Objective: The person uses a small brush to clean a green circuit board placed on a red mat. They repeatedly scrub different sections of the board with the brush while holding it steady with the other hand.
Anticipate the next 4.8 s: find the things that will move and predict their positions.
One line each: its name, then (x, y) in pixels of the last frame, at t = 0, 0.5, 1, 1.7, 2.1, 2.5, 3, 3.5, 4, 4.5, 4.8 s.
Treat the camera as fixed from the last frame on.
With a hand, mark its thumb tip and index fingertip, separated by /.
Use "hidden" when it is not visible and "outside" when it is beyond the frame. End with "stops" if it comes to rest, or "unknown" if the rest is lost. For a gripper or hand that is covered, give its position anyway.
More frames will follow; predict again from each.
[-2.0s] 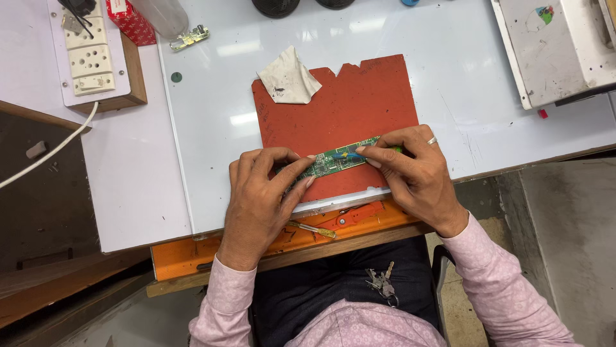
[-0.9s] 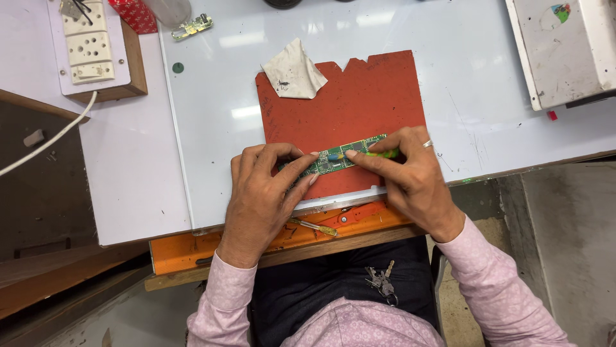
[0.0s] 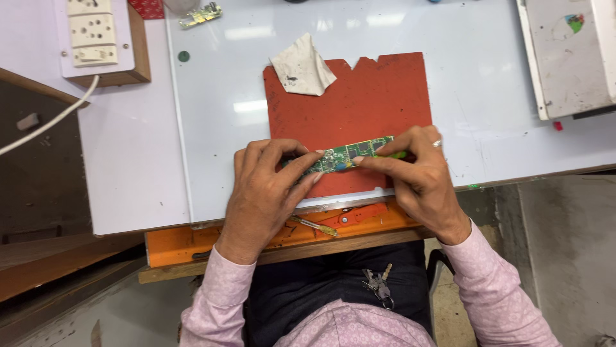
blue and green toothbrush: (372, 161) (373, 159) (370, 160) (371, 158) (360, 161) (370, 156) (368, 155) (360, 155) (359, 153) (366, 157) (366, 161)
left hand: (319, 178)/(318, 153) (320, 180)/(318, 153) (321, 178)/(318, 153) (316, 175)/(320, 153) (310, 171)/(317, 152) (310, 172)/(318, 150) (306, 173)/(318, 151) stops
right hand: (389, 163)/(357, 158) (394, 163)/(360, 156) (392, 162)/(360, 161) (382, 166)/(349, 161) (384, 170)/(350, 162) (377, 168)/(347, 161) (385, 161)/(351, 157) (379, 164)/(347, 152) (379, 159)/(348, 149) (388, 162)/(354, 156) (389, 169)/(357, 160)

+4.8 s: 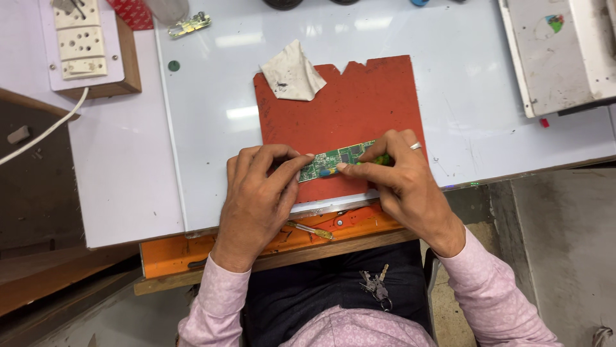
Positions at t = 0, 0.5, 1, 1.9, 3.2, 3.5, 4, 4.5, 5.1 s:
blue and green toothbrush: (358, 165) (366, 160) (375, 153) (380, 150) (384, 145) (387, 144) (385, 143) (381, 147) (377, 154)
right hand: (381, 171)/(349, 164) (383, 165)/(352, 165) (391, 161)/(358, 158) (393, 158)/(364, 152) (397, 155)/(368, 149) (399, 153)/(369, 148) (403, 155)/(369, 146) (401, 156)/(369, 148) (396, 159)/(365, 157)

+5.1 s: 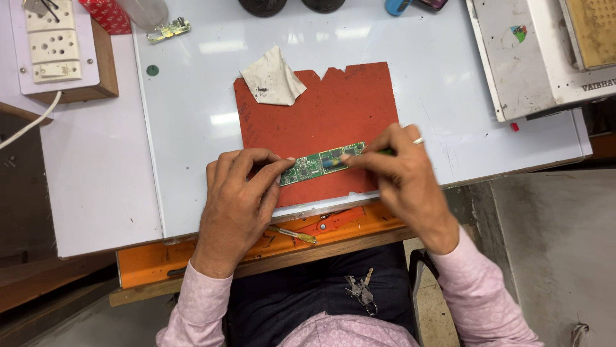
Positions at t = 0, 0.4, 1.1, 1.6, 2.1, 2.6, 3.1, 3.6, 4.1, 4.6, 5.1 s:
blue and green toothbrush: (360, 157) (356, 153) (363, 158) (352, 162) (376, 148) (375, 144) (368, 147) (383, 140) (394, 142) (382, 149) (378, 154)
right hand: (379, 162)/(348, 160) (374, 159)/(345, 153) (383, 163)/(350, 164) (375, 167)/(347, 160) (389, 154)/(357, 151) (395, 157)/(361, 150) (392, 154)/(364, 149) (391, 145)/(370, 143) (410, 152)/(380, 145) (411, 157)/(376, 153) (409, 157)/(380, 157)

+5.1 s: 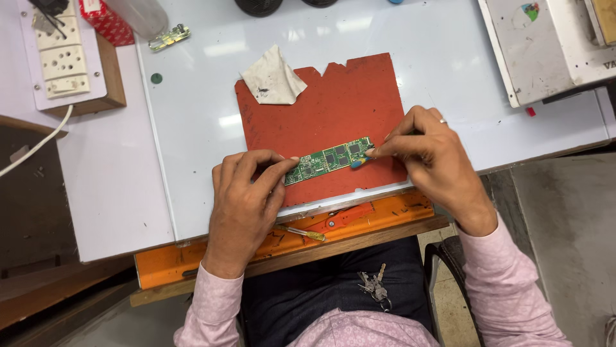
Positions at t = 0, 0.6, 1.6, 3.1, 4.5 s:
blue and green toothbrush: (382, 148) (385, 141) (388, 135) (385, 140) (385, 141)
right hand: (414, 150)/(384, 151) (400, 144)/(375, 147) (410, 142)/(378, 139) (410, 147)/(380, 148) (402, 146)/(371, 144)

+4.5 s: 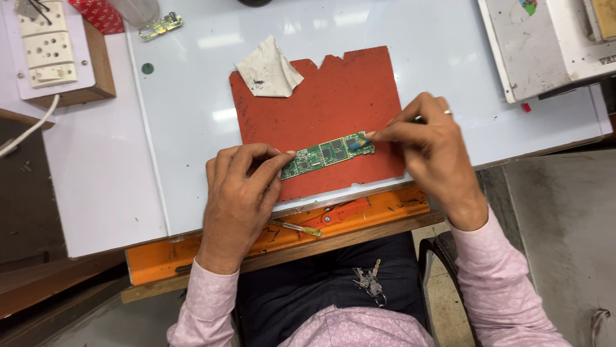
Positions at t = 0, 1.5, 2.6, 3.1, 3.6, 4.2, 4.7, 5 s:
blue and green toothbrush: (382, 134) (348, 145) (352, 153) (357, 148) (350, 152) (334, 160) (337, 153) (335, 152)
right hand: (400, 140)/(368, 137) (370, 148)/(341, 143) (382, 155)/(348, 151) (383, 156)/(345, 154) (366, 159)/(335, 156) (347, 166)/(319, 163) (352, 162)/(321, 156) (347, 159)/(319, 157)

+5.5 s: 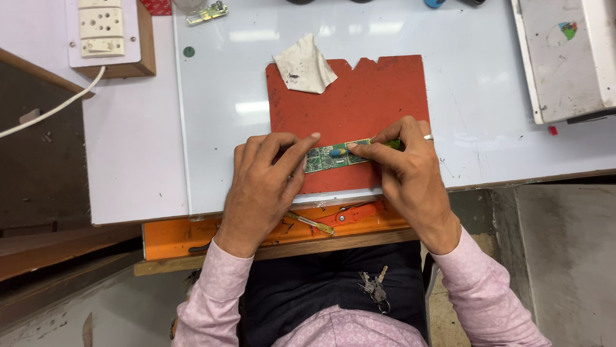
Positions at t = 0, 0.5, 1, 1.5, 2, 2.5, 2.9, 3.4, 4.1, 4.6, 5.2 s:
blue and green toothbrush: (367, 146) (364, 145) (366, 162) (363, 175) (348, 182) (344, 177) (340, 170) (340, 181) (341, 178) (343, 167) (344, 168)
green circuit board: (337, 155) (338, 156) (343, 155) (362, 141) (365, 136) (367, 135) (363, 136) (364, 135) (365, 135) (365, 135) (362, 139)
left hand: (304, 167)/(314, 137) (305, 167)/(313, 136) (299, 195)/(298, 142) (320, 187)/(311, 138) (326, 183)/(312, 141) (324, 181)/(312, 138) stops
right hand: (378, 158)/(349, 148) (376, 156)/(347, 145) (371, 168)/(364, 146) (364, 188)/(359, 157) (343, 194)/(339, 157) (341, 186)/(337, 150) (342, 186)/(334, 151) (340, 189)/(332, 152) (340, 184)/(333, 149) (341, 184)/(331, 152) (340, 175)/(333, 148)

